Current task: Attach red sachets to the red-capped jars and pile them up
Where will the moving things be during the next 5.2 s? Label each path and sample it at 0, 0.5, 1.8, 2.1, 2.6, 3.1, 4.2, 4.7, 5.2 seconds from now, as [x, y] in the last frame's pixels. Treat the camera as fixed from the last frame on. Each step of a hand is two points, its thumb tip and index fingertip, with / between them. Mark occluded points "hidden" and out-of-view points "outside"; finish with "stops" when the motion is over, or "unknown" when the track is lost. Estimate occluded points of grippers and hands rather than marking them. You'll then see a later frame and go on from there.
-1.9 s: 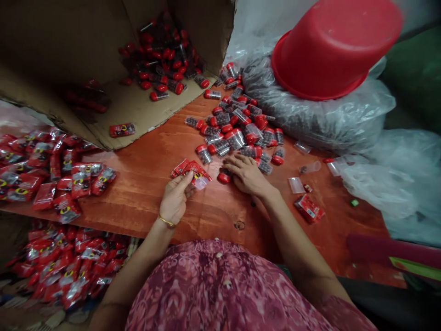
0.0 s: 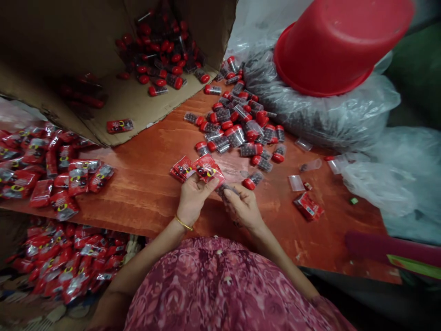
red printed sachet: [208, 170] [209, 160] [200, 170] [193, 173] [135, 180] [105, 191] stops
red-capped jar: [226, 190] [218, 177] [213, 181] [204, 181] hidden hidden hidden hidden hidden
red printed sachet: hidden hidden hidden hidden hidden hidden [197, 175] [199, 172] [207, 180]
red-capped jar: hidden hidden hidden hidden hidden [228, 166] [231, 163] [232, 165] [227, 197]
left hand: [220, 178]/[215, 172] [220, 175]/[219, 174] [217, 177]/[215, 173] [206, 174]/[208, 174] [131, 174]/[144, 175] [196, 174]/[190, 164] [199, 174]/[197, 175] [196, 165]/[195, 170] [206, 175]/[205, 173]
right hand: [224, 190]/[223, 198] [219, 183]/[218, 185] [209, 187]/[207, 181] [205, 188]/[201, 182] [220, 178]/[218, 173] [219, 167]/[227, 157] [202, 177]/[199, 186] [230, 170]/[233, 164] [219, 205]/[215, 201]

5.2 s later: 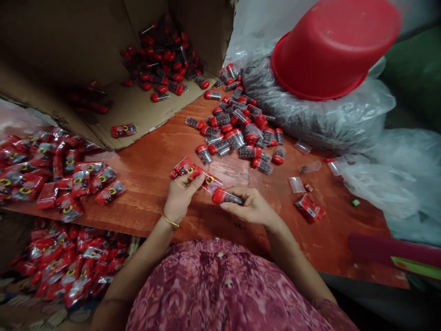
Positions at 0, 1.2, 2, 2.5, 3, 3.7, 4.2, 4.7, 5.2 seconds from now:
red printed sachet: [207, 181] [205, 176] [202, 174] [147, 170] [105, 180] stops
red-capped jar: [227, 198] [224, 186] [212, 185] hidden hidden hidden hidden hidden hidden
red printed sachet: hidden hidden hidden hidden hidden [190, 165] [197, 181] [194, 172] [202, 177]
red-capped jar: hidden hidden hidden hidden [219, 165] [221, 166] [221, 166] [220, 165] [221, 193]
left hand: [206, 176]/[205, 175] [216, 179]/[208, 177] [212, 175]/[210, 182] [150, 163]/[158, 168] [196, 174]/[192, 168] [194, 172]/[194, 168] [197, 181]/[198, 181] [191, 168]/[188, 175] [199, 172]/[199, 177]
right hand: [220, 206]/[216, 202] [221, 188]/[219, 186] [217, 189]/[211, 191] [243, 166]/[243, 164] [219, 172]/[224, 161] [198, 170]/[195, 175] [205, 181]/[203, 191] [221, 172]/[222, 158] [231, 190]/[223, 192]

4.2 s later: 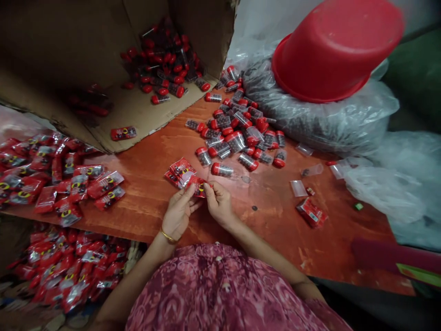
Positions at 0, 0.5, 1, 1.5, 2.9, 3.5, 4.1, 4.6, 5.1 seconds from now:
red printed sachet: [198, 187] [196, 178] [204, 182] [206, 186] [205, 180] [140, 184] stops
red-capped jar: [222, 170] [221, 169] [222, 198] [222, 198] [213, 184] hidden hidden hidden hidden
red printed sachet: hidden hidden hidden hidden hidden hidden [188, 166] [199, 182] [204, 178]
left hand: [198, 186]/[198, 185] [191, 172]/[189, 179] [200, 177]/[199, 181] [201, 181]/[203, 183] [216, 185]/[216, 187] [169, 170]/[168, 167] [191, 173]/[191, 169] [201, 181]/[199, 183] [200, 171]/[198, 176]
right hand: [205, 185]/[204, 195] [222, 176]/[222, 162] [232, 195]/[224, 197] [230, 193]/[224, 194] [213, 191]/[213, 187] [234, 176]/[222, 171] [201, 179]/[198, 174] [207, 181]/[209, 195] [225, 186]/[223, 183]

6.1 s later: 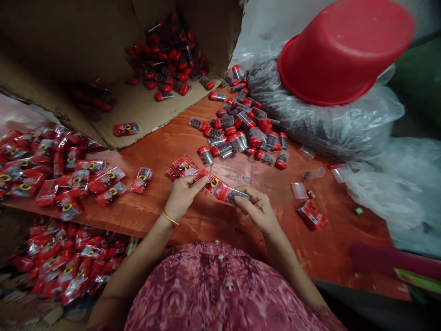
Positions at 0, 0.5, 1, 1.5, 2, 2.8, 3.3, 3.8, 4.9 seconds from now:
red printed sachet: [216, 187] [208, 175] [195, 176] [190, 173] [171, 176] [136, 181] stops
red-capped jar: [233, 196] [224, 186] [210, 190] [200, 185] hidden hidden hidden hidden hidden
left hand: [209, 177]/[209, 182] [219, 179]/[214, 178] [210, 177]/[212, 175] [201, 176]/[212, 176] [177, 175]/[190, 177] [166, 167]/[161, 164] [185, 169]/[185, 170] [179, 174]/[177, 164] [192, 172]/[186, 165]
right hand: [234, 197]/[233, 200] [223, 190]/[221, 190] [210, 193]/[206, 188] [204, 192]/[203, 190] [177, 184]/[186, 190] [207, 184]/[208, 178] [197, 163]/[193, 162] [189, 164]/[188, 161] [199, 168]/[198, 179]

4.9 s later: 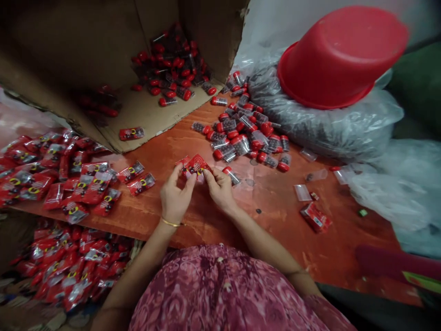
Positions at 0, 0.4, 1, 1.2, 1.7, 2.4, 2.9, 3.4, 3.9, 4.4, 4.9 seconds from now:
red printed sachet: [197, 167] [203, 180] [210, 176] [213, 179] [211, 180] [212, 179] [207, 177] [208, 178] [207, 177] [201, 174] [192, 184]
red-capped jar: [232, 176] [232, 176] [235, 193] [227, 198] [226, 200] [224, 191] [219, 191] [219, 195] [216, 191] [211, 185] [205, 192]
left hand: [197, 175]/[191, 168] [206, 181]/[202, 183] [210, 173]/[207, 179] [215, 177]/[211, 182] [214, 180]/[210, 181] [221, 185]/[218, 184] [221, 182]/[223, 181] [227, 185]/[225, 188] [220, 182]/[225, 188] [212, 178]/[215, 185] [204, 186]/[212, 194]
right hand: [204, 170]/[203, 181] [209, 183]/[205, 193] [242, 194]/[232, 190] [235, 199]/[226, 197] [235, 200]/[224, 201] [231, 194]/[224, 190] [225, 194]/[220, 189] [225, 193]/[221, 190] [222, 188]/[220, 189] [216, 191]/[217, 189] [208, 196]/[211, 196]

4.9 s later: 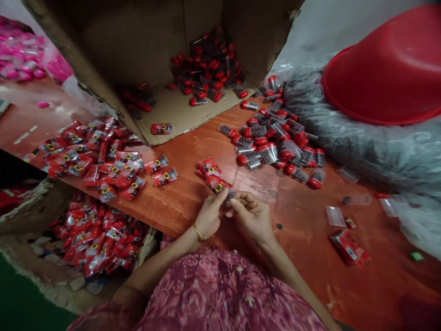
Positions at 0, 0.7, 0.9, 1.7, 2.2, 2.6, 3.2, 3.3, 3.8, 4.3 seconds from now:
red printed sachet: [217, 185] [220, 186] [198, 178] [163, 159] [146, 150] stops
red printed sachet: hidden hidden hidden hidden hidden hidden [215, 166] [226, 171] [242, 188] [244, 191]
red-capped jar: hidden hidden hidden [244, 164] [259, 179] [259, 179] [259, 183] [260, 182] [266, 180] [266, 180]
left hand: [228, 188]/[234, 198] [234, 191]/[232, 195] [210, 178]/[211, 182] unknown
right hand: [232, 199]/[232, 200] [231, 200]/[233, 200] [234, 197]/[236, 195] [244, 169]/[245, 158] [262, 185]/[260, 174] [262, 183]/[261, 174] [259, 182]/[251, 179] [248, 181]/[238, 180] [253, 194]/[249, 198] [260, 190]/[247, 193]

